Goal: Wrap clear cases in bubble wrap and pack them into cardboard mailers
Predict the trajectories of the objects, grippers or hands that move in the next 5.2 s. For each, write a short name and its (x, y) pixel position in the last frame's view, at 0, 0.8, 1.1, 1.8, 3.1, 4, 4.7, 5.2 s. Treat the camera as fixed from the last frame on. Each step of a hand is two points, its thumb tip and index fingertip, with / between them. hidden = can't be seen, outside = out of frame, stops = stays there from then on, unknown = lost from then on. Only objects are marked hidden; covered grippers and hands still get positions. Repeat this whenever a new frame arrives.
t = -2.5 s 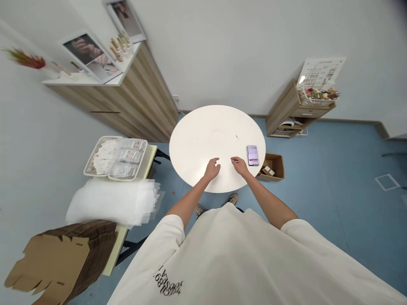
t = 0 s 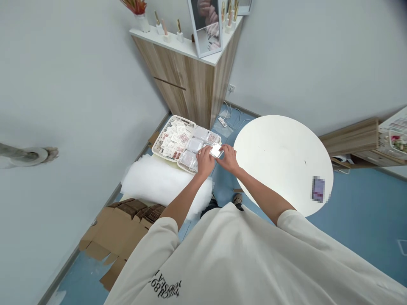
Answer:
small clear plastic case: (216, 151) (275, 178) (277, 179) (279, 172) stops
bubble wrap sheet: (164, 183) (164, 183) (164, 183) (164, 183) (164, 183) (164, 183) (168, 185) (207, 187)
left hand: (209, 157)/(214, 148) (272, 182)/(273, 176) (274, 183)/(274, 178) (268, 188)/(278, 181) (242, 190)/(244, 180) (191, 208)/(195, 200) (192, 203)/(193, 193) (224, 202)/(225, 191)
right hand: (216, 157)/(219, 151) (275, 186)/(275, 179) (280, 187)/(276, 180) (281, 193)/(279, 180) (253, 188)/(249, 179) (201, 195)/(199, 190) (199, 192)/(196, 190) (246, 191)/(245, 181)

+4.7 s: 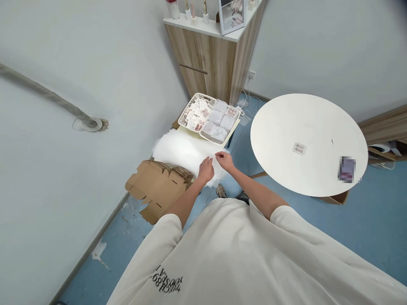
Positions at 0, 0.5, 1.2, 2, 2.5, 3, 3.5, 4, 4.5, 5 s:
small clear plastic case: (299, 149) (299, 149) (299, 149) (299, 149) (299, 147) (301, 157) (298, 160) (303, 164) (299, 163) (294, 159)
bubble wrap sheet: (189, 155) (225, 158) (277, 162) (275, 162) (271, 161) (271, 154) (276, 150) (284, 151) (290, 151) (288, 150)
left hand: (211, 167)/(212, 159) (241, 167)/(242, 159) (280, 169)/(280, 162) (277, 170)/(281, 159) (277, 167)/(281, 158) (280, 159)/(288, 151) (285, 158)/(283, 150) (286, 163)/(293, 150) (286, 156)/(292, 150) (284, 165)/(288, 158)
right hand: (218, 157)/(215, 156) (263, 159)/(262, 151) (313, 168)/(311, 162) (313, 163)/(311, 157) (297, 154)/(300, 143) (301, 164)/(302, 153) (298, 167)/(300, 157) (302, 171)/(306, 161) (300, 170)/(301, 159) (296, 167)/(296, 159)

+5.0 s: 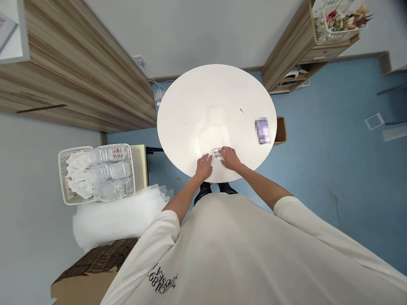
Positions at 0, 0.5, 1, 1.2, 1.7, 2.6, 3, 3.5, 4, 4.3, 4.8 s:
left hand: (211, 166)/(212, 156) (218, 161)/(216, 148) (215, 163)/(214, 154) (210, 162)/(210, 156) (209, 162)/(212, 154) (216, 165)/(217, 155) (215, 164)/(216, 159) (214, 158)/(211, 156) (212, 157)/(214, 147) (212, 159)/(214, 147) (213, 159)/(214, 156)
right hand: (223, 161)/(219, 152) (232, 174)/(230, 169) (231, 169)/(229, 169) (228, 162)/(227, 162) (225, 154)/(225, 154) (222, 164)/(217, 157) (220, 163)/(218, 160) (220, 157)/(221, 156) (222, 154)/(221, 146) (220, 160)/(218, 148) (221, 159)/(221, 156)

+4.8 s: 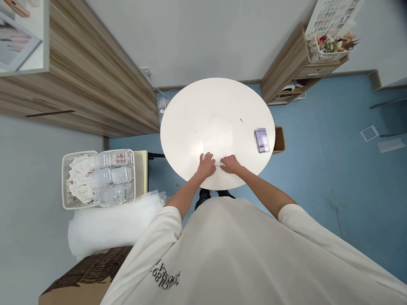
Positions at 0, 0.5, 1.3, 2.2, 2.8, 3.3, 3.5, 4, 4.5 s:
bubble wrap sheet: (218, 148) (219, 148) (225, 149) (219, 149) (213, 150) (207, 152) (209, 151) (212, 150) (216, 147)
left hand: (213, 166)/(215, 163) (211, 163)/(213, 152) (217, 163)/(218, 151) (218, 162)/(223, 150) (214, 161)/(217, 148) (207, 163)/(200, 162) (209, 163)/(203, 163) (211, 161)/(207, 158) (219, 160)/(218, 156)
right hand: (222, 166)/(221, 164) (228, 157)/(228, 150) (232, 158)/(234, 151) (231, 159)/(231, 157) (223, 159)/(220, 155) (218, 159)/(214, 156) (219, 160)/(217, 155) (219, 161)/(217, 155) (225, 160)/(220, 152)

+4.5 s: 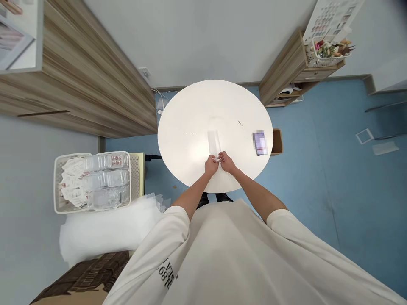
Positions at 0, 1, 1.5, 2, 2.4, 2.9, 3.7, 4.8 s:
bubble wrap sheet: (214, 149) (216, 153) (216, 159) (216, 158) (215, 158) (216, 159) (215, 155) (187, 141)
left hand: (217, 163)/(216, 159) (214, 169)/(219, 158) (214, 169)/(215, 168) (214, 169)/(212, 159) (212, 170)/(211, 158) (213, 165)/(212, 161) (213, 171)/(216, 161) (186, 158)/(187, 145)
right hand: (223, 163)/(218, 155) (223, 168)/(218, 158) (219, 169)/(219, 168) (219, 161)/(221, 157) (220, 168)/(219, 161) (222, 165)/(219, 161) (220, 155)/(221, 155) (191, 143)/(194, 143)

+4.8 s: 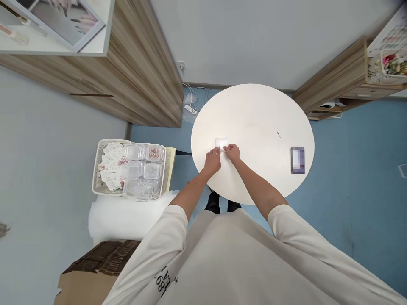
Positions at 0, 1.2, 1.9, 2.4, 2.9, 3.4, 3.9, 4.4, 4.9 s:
flat brown cardboard mailer: (86, 288) (86, 288) (86, 288) (86, 288) (103, 280) (100, 278) (82, 296) (92, 277) (204, 216)
left hand: (218, 162)/(221, 148) (232, 184)/(232, 175) (206, 250)/(198, 237) (143, 303)/(135, 291) (126, 304)/(124, 297) outside/(119, 301) outside outside (208, 265)/(208, 247)
right hand: (225, 147)/(227, 147) (244, 184)/(239, 177) (222, 230)/(215, 221) (159, 283)/(151, 276) (131, 298)/(125, 290) (127, 290)/(128, 282) outside outside/(100, 301) (223, 238)/(210, 224)

